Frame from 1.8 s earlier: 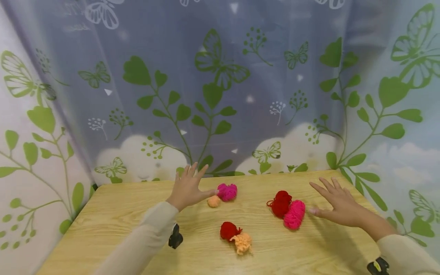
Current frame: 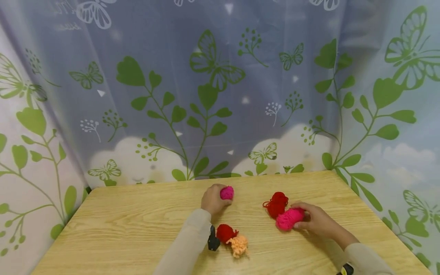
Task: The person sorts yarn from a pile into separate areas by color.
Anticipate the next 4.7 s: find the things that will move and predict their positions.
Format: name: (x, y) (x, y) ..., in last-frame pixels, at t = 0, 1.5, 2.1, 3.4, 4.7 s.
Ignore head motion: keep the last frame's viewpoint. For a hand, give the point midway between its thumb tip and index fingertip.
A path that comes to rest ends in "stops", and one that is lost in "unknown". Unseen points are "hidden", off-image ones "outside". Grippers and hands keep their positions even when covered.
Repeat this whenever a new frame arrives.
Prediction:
magenta yarn bundle: (226, 193) (213, 186) (187, 201) (162, 233) (162, 234)
hot pink yarn skein: (290, 219) (290, 219) (290, 219) (290, 219) (257, 210)
left hand: (229, 191) (217, 184) (193, 199) (170, 228) (170, 229)
right hand: (287, 213) (289, 216) (289, 216) (289, 216) (258, 207)

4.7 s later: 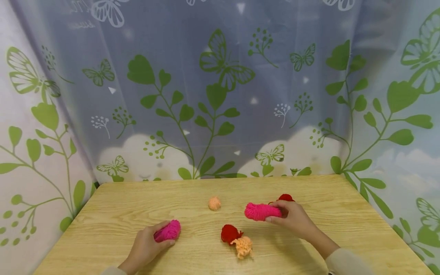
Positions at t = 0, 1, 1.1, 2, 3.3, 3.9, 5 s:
hot pink yarn skein: (263, 212) (195, 213) (193, 215) (184, 219) (186, 221) stops
right hand: (264, 209) (203, 213) (200, 214) (189, 222) (193, 214) (216, 206) (242, 236)

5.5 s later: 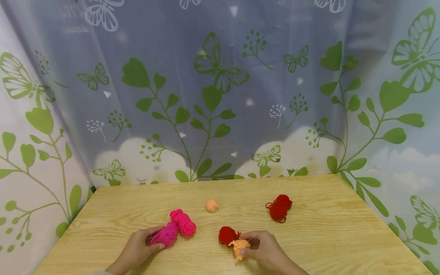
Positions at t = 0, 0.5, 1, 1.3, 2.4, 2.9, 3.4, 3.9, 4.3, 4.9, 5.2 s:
frilly peach yarn bundle: (241, 248) (241, 248) (241, 249) (241, 248) (240, 248) (241, 248) (240, 248) (237, 230) (234, 209) (226, 193) (224, 191)
left hand: (169, 232) (169, 225) (188, 197) (200, 191) (216, 199) stops
right hand: (240, 240) (240, 240) (240, 240) (240, 240) (239, 240) (239, 241) (239, 241) (235, 222) (233, 203) (225, 189) (224, 187)

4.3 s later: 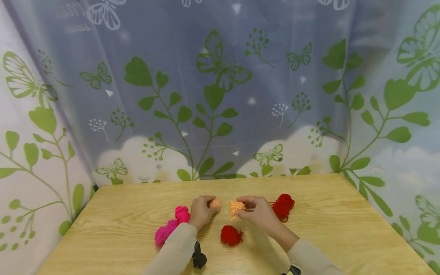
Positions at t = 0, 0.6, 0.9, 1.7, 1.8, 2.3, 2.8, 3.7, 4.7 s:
frilly peach yarn bundle: (236, 208) (228, 192) (227, 190) (225, 200) stops
right hand: (235, 202) (227, 188) (226, 186) (226, 195) (226, 195) (225, 194) (224, 192) (252, 184) (282, 193)

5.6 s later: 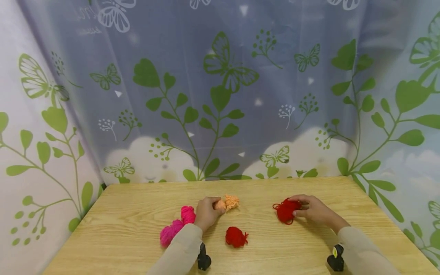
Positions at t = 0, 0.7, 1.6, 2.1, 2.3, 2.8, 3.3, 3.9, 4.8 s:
large dark red yarn skein: (287, 210) (286, 210) (286, 209) (286, 209) (286, 209) (286, 210) (284, 208) (270, 203) (249, 223)
right hand: (286, 203) (287, 205) (287, 202) (287, 203) (287, 203) (289, 204) (287, 203) (276, 201) (257, 222)

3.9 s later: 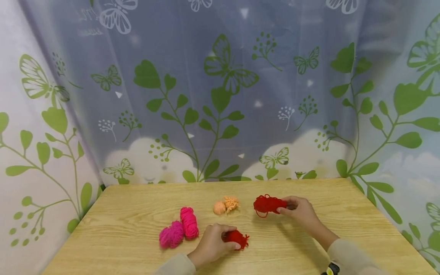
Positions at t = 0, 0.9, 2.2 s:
large dark red yarn skein: (269, 204) (249, 224) (248, 230)
right hand: (275, 203) (256, 224) (251, 234)

